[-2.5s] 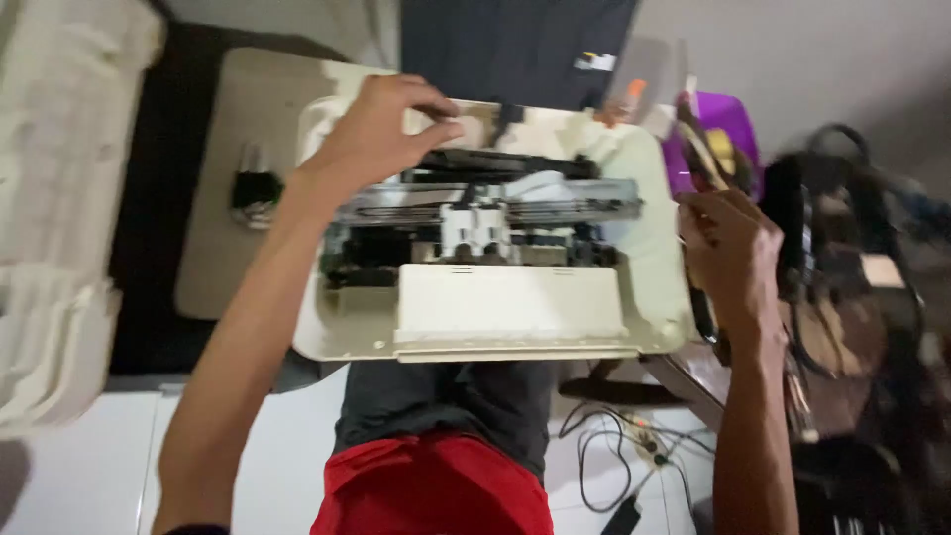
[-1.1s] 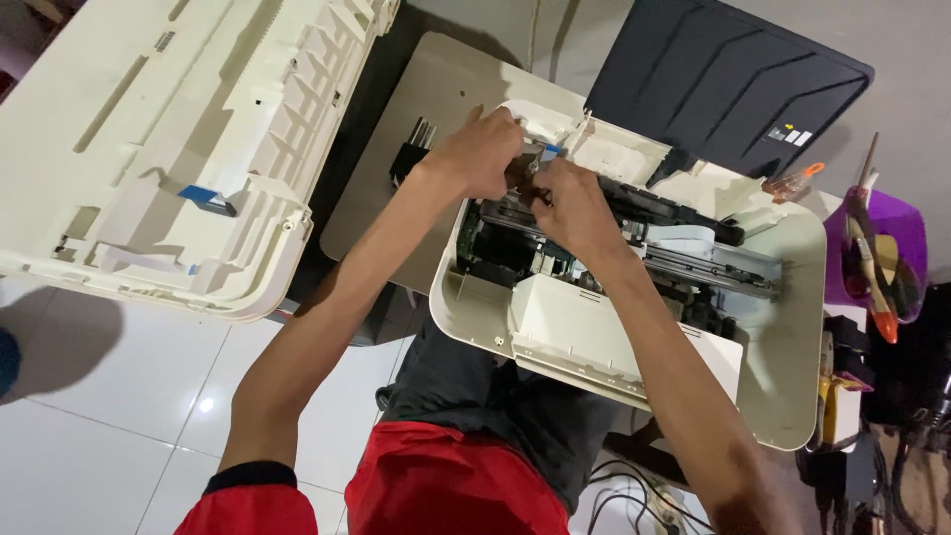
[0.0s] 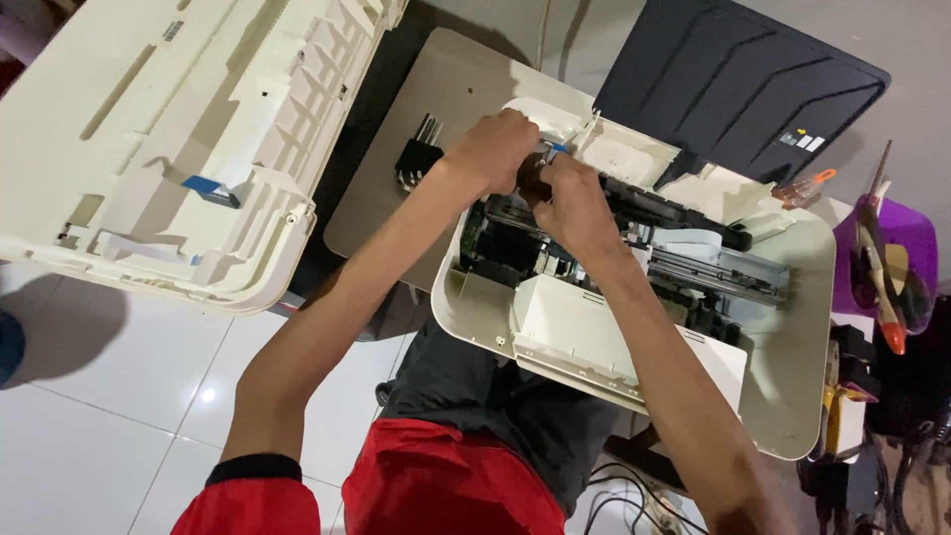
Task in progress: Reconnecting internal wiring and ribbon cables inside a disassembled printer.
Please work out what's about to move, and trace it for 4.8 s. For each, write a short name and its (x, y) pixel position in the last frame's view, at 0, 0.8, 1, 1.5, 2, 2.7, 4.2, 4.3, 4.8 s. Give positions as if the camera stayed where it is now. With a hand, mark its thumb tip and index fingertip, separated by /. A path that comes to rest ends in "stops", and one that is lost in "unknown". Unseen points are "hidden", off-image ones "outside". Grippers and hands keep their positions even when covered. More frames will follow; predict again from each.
left hand: (507, 163)/(508, 166) (506, 167)/(517, 152) (501, 169)/(515, 155) (506, 164)/(516, 155) (507, 167)/(515, 158) (500, 172)/(515, 168) (521, 115)/(538, 114) (504, 147)/(522, 139) (490, 183)/(508, 147)
right hand: (545, 193)/(541, 192) (544, 196)/(543, 201) (543, 198)/(543, 198) (537, 198)/(537, 187) (534, 200)/(541, 207) (531, 196)/(543, 173) (526, 188)/(518, 189) stops

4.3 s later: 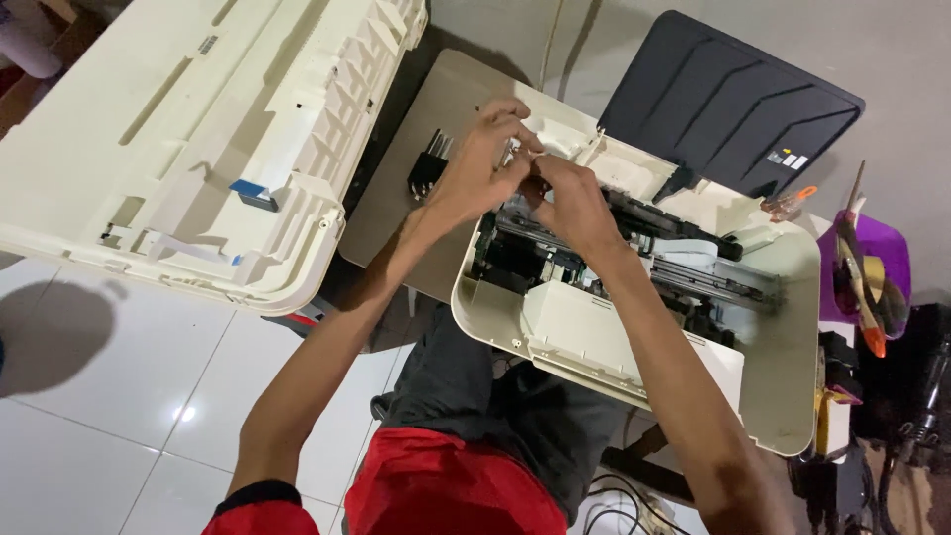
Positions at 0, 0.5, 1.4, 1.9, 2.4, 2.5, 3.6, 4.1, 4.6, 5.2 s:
left hand: (521, 157)/(537, 151) (500, 193)/(517, 160) (495, 190)/(502, 173) (496, 182)/(511, 161) (505, 195)/(507, 176) (508, 197)/(507, 177) (516, 182)/(506, 179) (518, 175)/(507, 179) (502, 176)/(505, 161) (506, 183)/(512, 182)
right hand: (532, 192)/(530, 189) (535, 191)/(527, 192) (538, 197)/(529, 197) (521, 190)/(520, 190) (523, 183)/(520, 190) (527, 193)/(518, 188) (530, 189)/(539, 202) (543, 196)/(548, 210) (536, 197)/(548, 206) (527, 199)/(552, 217)

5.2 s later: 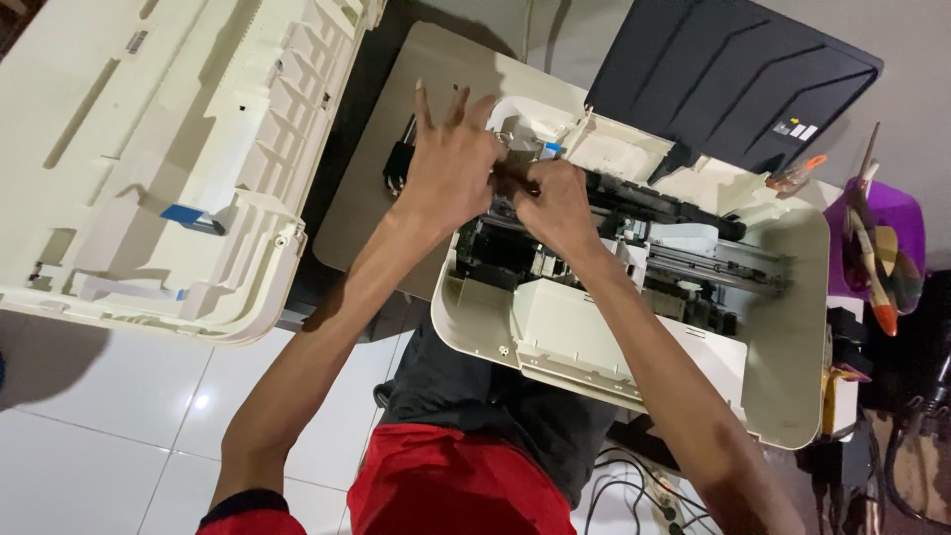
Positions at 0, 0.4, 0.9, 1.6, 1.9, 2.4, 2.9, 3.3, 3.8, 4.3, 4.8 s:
left hand: (484, 173)/(490, 172) (476, 172)/(489, 175) (487, 153)/(486, 177) (492, 165)/(503, 164) (497, 170)/(510, 152) (486, 164)/(506, 158) (486, 166)/(506, 156) (487, 174)/(506, 147) (498, 162)/(510, 166) (505, 166)/(498, 176) (499, 166)/(503, 178)
right hand: (508, 189)/(536, 208) (513, 192)/(508, 196) (525, 197)/(551, 196) (524, 188)/(513, 188) (534, 182)/(522, 183) (536, 194)/(543, 198) (544, 192)/(554, 196) (537, 184)/(553, 195) (535, 170)/(522, 167) (531, 180)/(545, 196) (526, 182)/(545, 199)

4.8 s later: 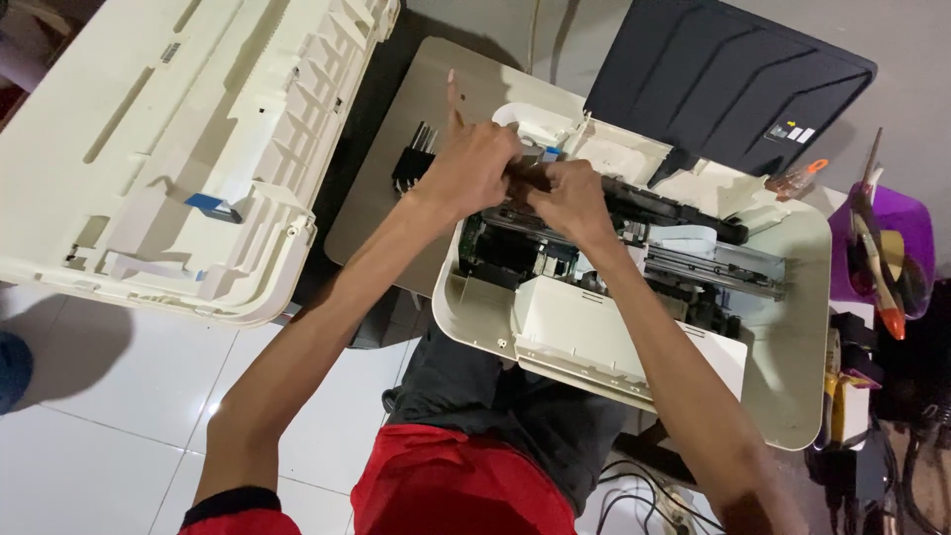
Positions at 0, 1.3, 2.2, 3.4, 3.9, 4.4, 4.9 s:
left hand: (500, 166)/(503, 176) (498, 168)/(502, 168) (498, 172)/(504, 163) (498, 165)/(499, 172) (495, 164)/(513, 156) (497, 170)/(525, 140) (500, 176)/(513, 156)
right hand: (527, 184)/(546, 199) (512, 190)/(520, 174) (519, 187)/(507, 187) (536, 184)/(534, 177) (541, 182)/(542, 189) (532, 175)/(534, 185) (528, 174)/(529, 179)

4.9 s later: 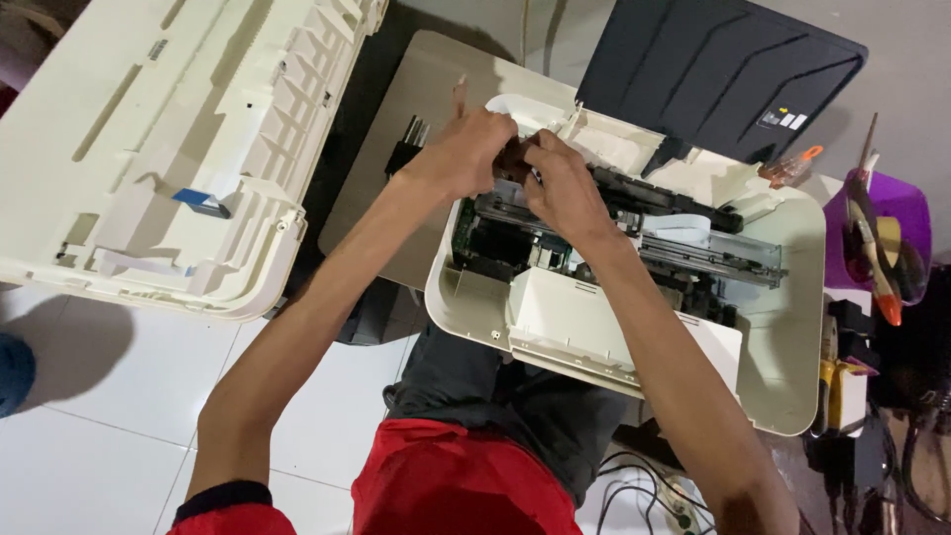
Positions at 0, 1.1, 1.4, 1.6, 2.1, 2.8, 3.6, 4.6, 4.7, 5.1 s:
yellow and black pliers: (831, 379) (831, 379) (831, 379) (831, 379) (831, 379) (831, 379) (831, 379) (865, 378) (909, 374) (822, 333)
left hand: (494, 170)/(506, 149) (492, 158)/(499, 156) (486, 173)/(498, 155) (483, 164)/(496, 157) (494, 170)/(495, 165) (492, 174)/(504, 154) (493, 172)/(497, 174) (490, 183)/(502, 173) (493, 175)/(501, 178) (490, 169)/(502, 182)
right hand: (522, 167)/(523, 172) (522, 171)/(531, 179) (540, 179)/(538, 187) (541, 180)/(543, 185) (544, 180)/(544, 187) (543, 175)/(550, 184) outside/(937, 342) (850, 369)/(872, 358) (904, 365)/(890, 372) (868, 327)/(830, 303)

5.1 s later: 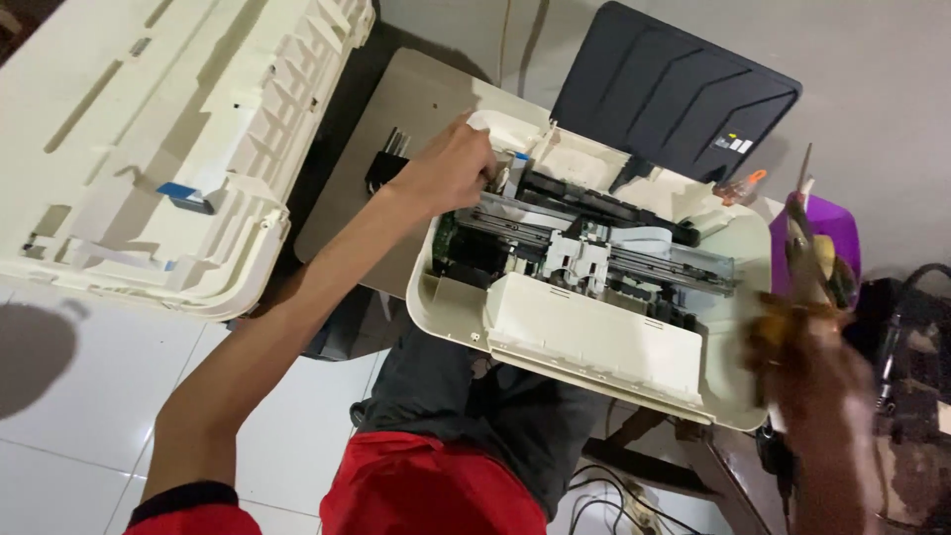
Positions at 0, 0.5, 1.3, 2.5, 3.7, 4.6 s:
yellow and black pliers: (776, 324) (536, 259) (482, 229) (555, 233) (520, 236) (486, 216)
left hand: (474, 173)/(486, 187) (493, 167)/(498, 154) (496, 166)/(501, 150) (489, 164)/(504, 145) (488, 176)/(495, 173) (484, 173)/(494, 168)
right hand: (814, 317)/(781, 299) (525, 249)/(512, 267) (471, 243)/(473, 246) (558, 253)/(561, 251) (521, 259)/(522, 255) (480, 239)/(477, 231)

